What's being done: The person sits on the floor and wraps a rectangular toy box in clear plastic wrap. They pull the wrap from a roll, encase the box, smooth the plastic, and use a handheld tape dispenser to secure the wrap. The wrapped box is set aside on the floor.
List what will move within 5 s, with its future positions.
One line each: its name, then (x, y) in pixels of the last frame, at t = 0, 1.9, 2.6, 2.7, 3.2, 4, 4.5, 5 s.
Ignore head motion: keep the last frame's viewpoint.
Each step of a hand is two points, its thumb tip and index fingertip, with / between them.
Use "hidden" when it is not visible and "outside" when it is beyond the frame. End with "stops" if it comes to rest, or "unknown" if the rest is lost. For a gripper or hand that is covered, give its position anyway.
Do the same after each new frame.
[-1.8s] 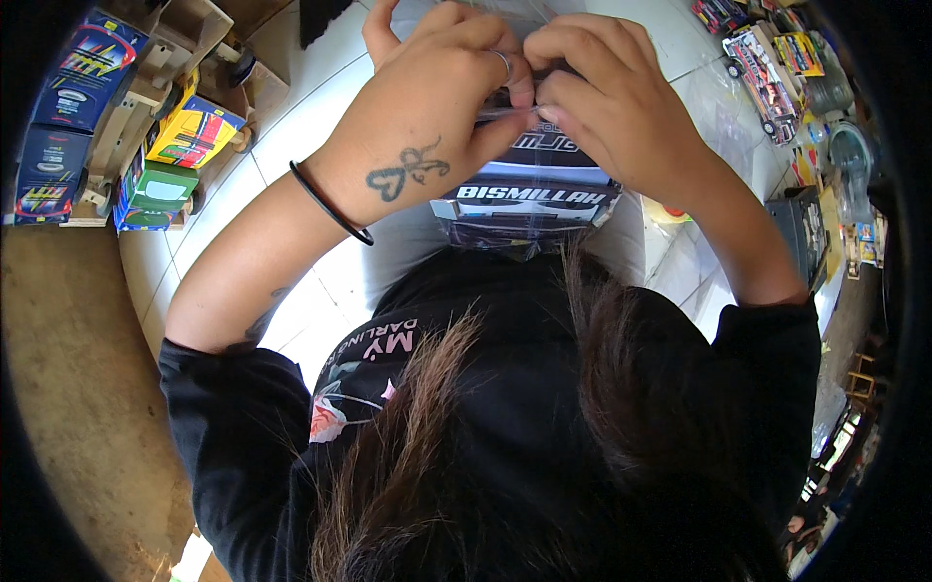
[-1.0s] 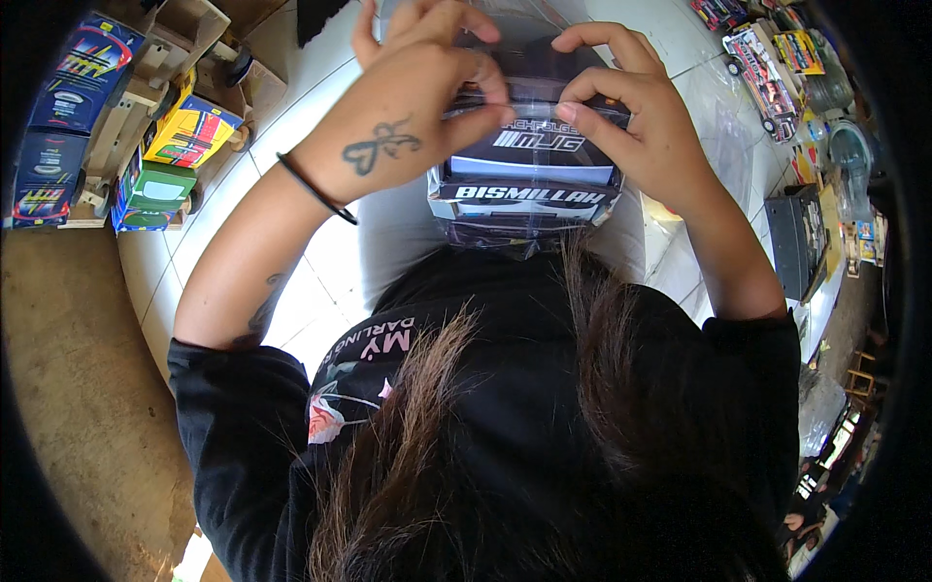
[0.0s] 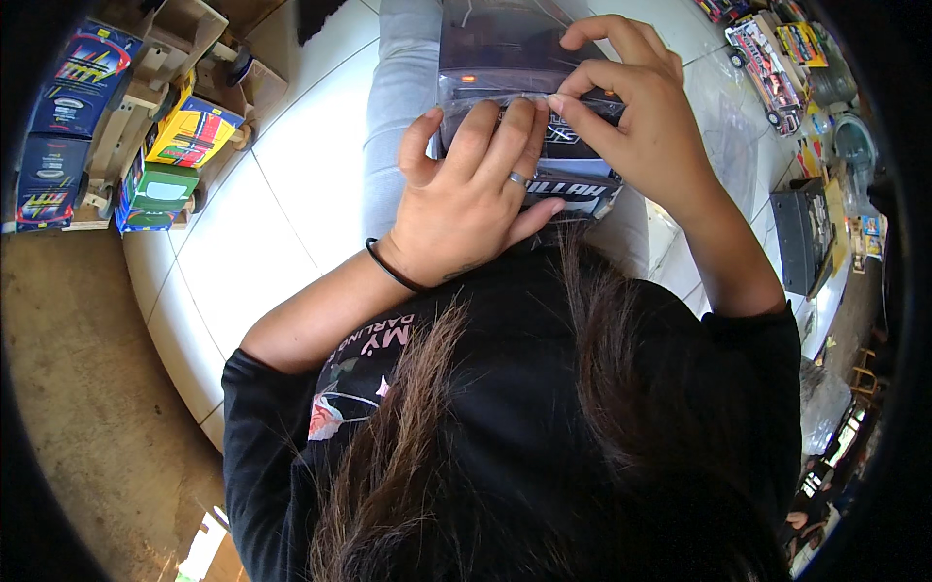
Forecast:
plastic-wrapped BISMILLAH toy bus box: (517, 116) (574, 39) (562, 33) (564, 33) (571, 48) (572, 59) (557, 55) (558, 40)
green and orange tape dispenser: hidden (735, 54) (714, 114) (718, 134) (686, 223) (678, 230) (714, 222) (675, 217)
left hand: (546, 201)/(528, 113) (628, 154)/(661, 90) (618, 155)/(645, 99) (615, 155)/(641, 101) (606, 151)/(642, 96) (600, 164)/(638, 133) (560, 172)/(616, 152) (547, 99)/(561, 39)
right hand: (569, 99)/(584, 93) (756, 44)/(745, 27) (736, 142)/(748, 102) (730, 158)/(749, 118) (690, 265)/(719, 220) (667, 258)/(674, 223) (727, 231)/(730, 222) (685, 203)/(707, 196)

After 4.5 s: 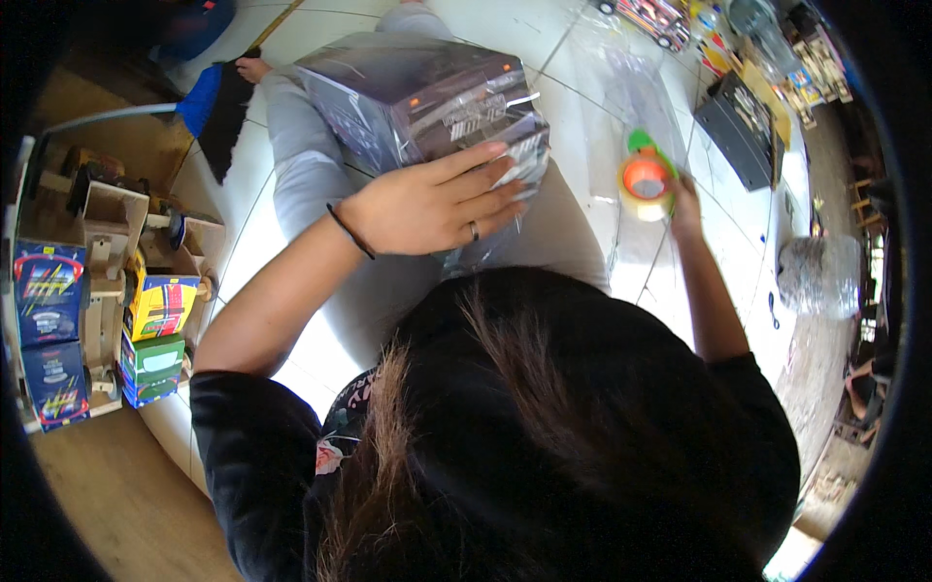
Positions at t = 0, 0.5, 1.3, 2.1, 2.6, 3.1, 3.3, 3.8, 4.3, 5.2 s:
plastic-wrapped BISMILLAH toy bus box: (419, 124) (405, 121) (409, 13) (384, 6) (392, 6) (393, 8) (400, 2) (407, 17) stops
green and orange tape dispenser: (647, 178) (608, 194) (609, 141) stops
left hand: (470, 226)/(509, 184) (414, 187)/(410, 114) outside (235, 4)/outside (235, 6)/(283, 1) (239, 3)/outside outside (242, 6)/(286, 15) (230, 28)/(264, 9) (233, 35)/(267, 20)
right hand: (663, 178)/(664, 166) (614, 174)/(631, 155) outside (454, 50)/(447, 9) (387, 106)/(398, 56) (427, 107)/(431, 45) (405, 86)/(437, 13) (502, 39)/outside (474, 54)/(546, 1) (469, 101)/(479, 43)

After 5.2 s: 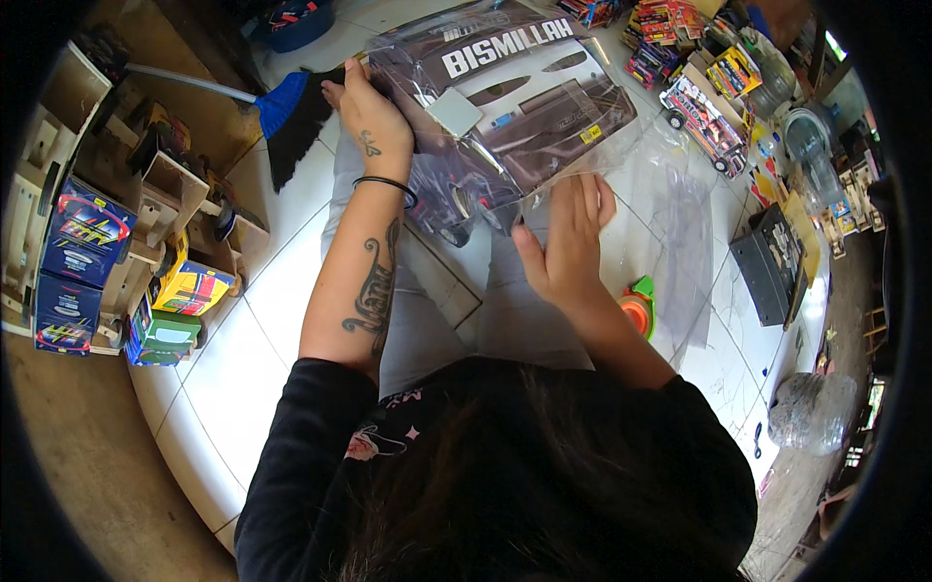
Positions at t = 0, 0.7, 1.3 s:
plastic-wrapped BISMILLAH toy bus box: (495, 116) (478, 121) (344, 133)
left hand: (333, 71)/(366, 63) (480, 266)/(410, 197) (301, 200)/(318, 172)
right hand: (528, 223)/(551, 171) (525, 116)/(511, 96) (432, 81)/(432, 83)

